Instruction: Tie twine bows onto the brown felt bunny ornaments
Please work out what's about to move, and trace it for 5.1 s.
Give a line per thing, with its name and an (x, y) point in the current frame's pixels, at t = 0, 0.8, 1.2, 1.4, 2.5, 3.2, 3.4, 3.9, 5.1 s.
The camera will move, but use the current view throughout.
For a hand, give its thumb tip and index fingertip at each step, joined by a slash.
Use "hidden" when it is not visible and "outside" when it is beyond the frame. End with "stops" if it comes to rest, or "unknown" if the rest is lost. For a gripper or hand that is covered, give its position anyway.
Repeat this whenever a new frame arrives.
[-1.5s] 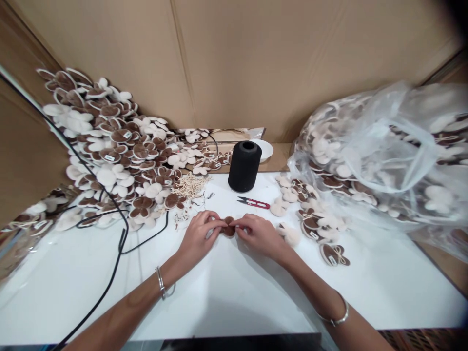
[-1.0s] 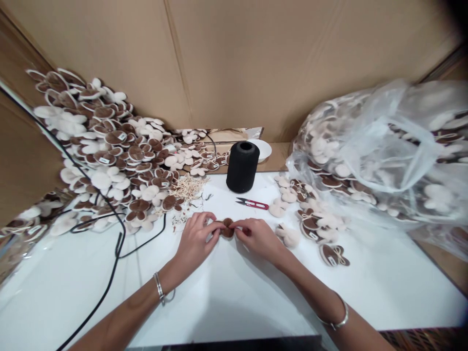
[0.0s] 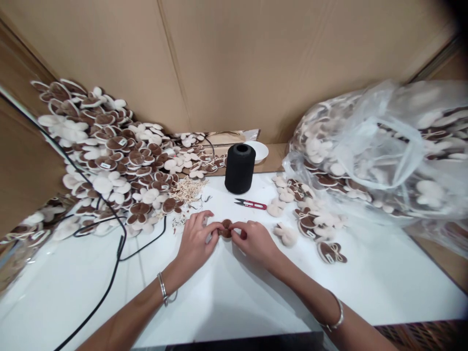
black thread spool: (240, 169) (240, 169) (240, 169) (240, 169) (240, 169) (240, 173) (240, 173) (245, 174) (247, 176)
left hand: (215, 230)/(223, 228) (224, 235)/(225, 234) (225, 235)/(224, 238) (226, 232)/(224, 235) (220, 233)/(219, 229) (246, 178)/(253, 154) (249, 170)/(260, 152) (262, 165)/(257, 147) (215, 216)/(214, 224)
right hand: (235, 233)/(229, 232) (228, 237)/(227, 235) (228, 235)/(230, 237) (230, 231)/(228, 234) (225, 232)/(225, 229) (231, 232)/(232, 234) (232, 231)/(233, 234) (230, 236)/(231, 238) (233, 228)/(236, 231)

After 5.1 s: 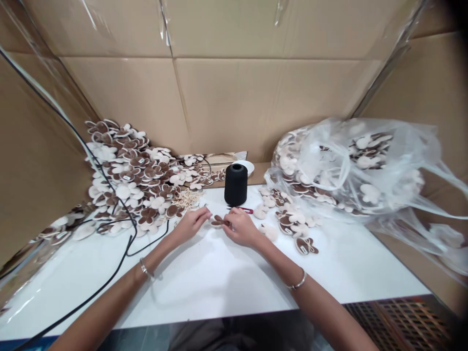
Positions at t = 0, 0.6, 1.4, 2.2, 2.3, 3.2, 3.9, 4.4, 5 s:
brown felt bunny ornament: (219, 221) (216, 207) (215, 201) (212, 209) (212, 208) (211, 207) (217, 211) (215, 206) (212, 213)
left hand: (210, 213)/(208, 221) (208, 224)/(207, 234) (205, 218)/(205, 230) (218, 189)/(214, 196) (218, 193)/(216, 201) (213, 200)/(211, 205) (216, 209)/(216, 215) (210, 212)/(212, 216) (218, 206)/(215, 208)
right hand: (224, 225)/(227, 228) (221, 210)/(220, 213) (218, 205)/(218, 206) (217, 211)/(209, 212) unknown

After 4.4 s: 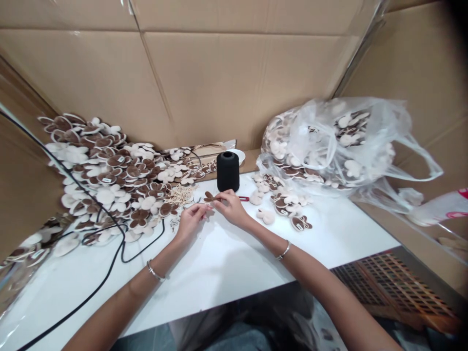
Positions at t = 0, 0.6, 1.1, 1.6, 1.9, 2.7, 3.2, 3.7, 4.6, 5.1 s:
brown felt bunny ornament: (211, 199) (209, 206) (213, 198) (210, 204) (213, 207) (215, 200) (212, 200) (214, 208) (212, 196) (212, 193)
left hand: (208, 205)/(210, 209) (215, 198)/(212, 200) (213, 204)/(212, 211) (214, 195)/(211, 202) (215, 201)/(212, 210) (216, 205)/(218, 209) (216, 204)/(213, 206) (215, 204)/(213, 211) (213, 199)/(218, 194) (210, 197)/(213, 200)
right hand: (214, 202)/(213, 203) (214, 207)/(210, 206) (217, 201)/(216, 201) (217, 206)/(214, 208) (218, 207)/(215, 207) (219, 204)/(218, 204) (217, 204)/(215, 202) (219, 208)/(218, 211) (220, 199)/(216, 197) (218, 195)/(217, 199)

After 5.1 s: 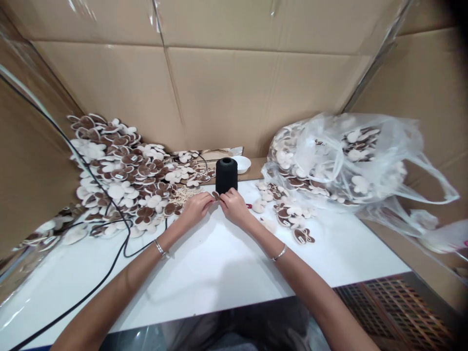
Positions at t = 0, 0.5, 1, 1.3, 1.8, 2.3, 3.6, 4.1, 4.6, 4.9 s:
brown felt bunny ornament: (216, 197) (209, 211) (213, 214) (210, 213) (207, 216) (205, 213) (206, 213) (205, 214) (207, 215) (209, 215)
red thread snips: (249, 206) (249, 206) (249, 206) (249, 206) (249, 206) (249, 206) (249, 206) (249, 206) (239, 207) (235, 207)
left hand: (213, 201)/(216, 204) (206, 199)/(210, 197) (212, 213)/(209, 206) (210, 209)/(211, 215) (210, 210)/(206, 214) (210, 208)/(207, 216) (210, 210)/(208, 216) (207, 210)/(203, 217) (206, 211)/(209, 217) (208, 213)/(209, 215)
right hand: (221, 200)/(220, 203) (216, 214)/(213, 214) (215, 211)/(215, 212) (213, 213)/(216, 213) (212, 210)/(213, 217) (212, 212)/(214, 220) (213, 212)/(214, 218) (214, 210)/(213, 216) (245, 210)/(239, 205) (236, 210)/(233, 210)

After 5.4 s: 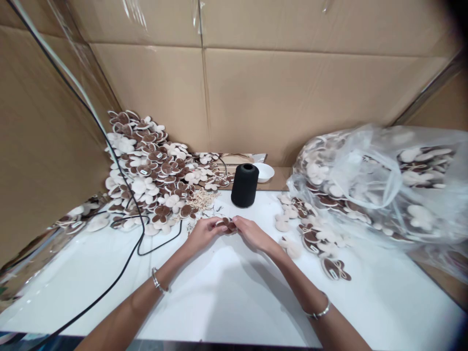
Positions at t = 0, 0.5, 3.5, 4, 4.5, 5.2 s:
brown felt bunny ornament: (228, 225) (229, 229) hidden hidden hidden (278, 194)
black thread spool: (244, 185) (244, 185) (244, 185) (244, 185) (256, 185) (254, 185)
red thread snips: (234, 221) (234, 219) (243, 221) (245, 219) (251, 219) (251, 219)
right hand: (235, 216)/(234, 231) (235, 215)/(235, 229) (242, 224)/(242, 222) (247, 221)/(245, 218) (279, 205)/(275, 201) (279, 196)/(278, 198)

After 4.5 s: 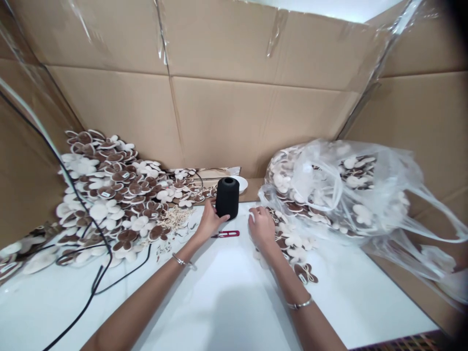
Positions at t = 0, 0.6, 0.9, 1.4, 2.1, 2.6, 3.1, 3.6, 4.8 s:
brown felt bunny ornament: hidden (248, 206) (212, 226) (208, 234) (205, 240) (205, 240) (205, 240) (208, 244) (209, 246)
left hand: (229, 214)/(217, 200) (196, 229)/(184, 239) (199, 229)/(199, 231) (205, 235)/(205, 238) (208, 241)/(200, 250) (201, 240)/(202, 248) (200, 240)/(201, 247) (207, 243)/(209, 251) (208, 244)/(208, 252)
right hand: (251, 216)/(248, 213) (248, 208)/(249, 209) (215, 228)/(217, 228) (206, 239)/(207, 242) (205, 249)/(207, 253) (203, 249)/(210, 256) (202, 247)/(210, 255) (210, 238)/(210, 254) (212, 237)/(208, 252)

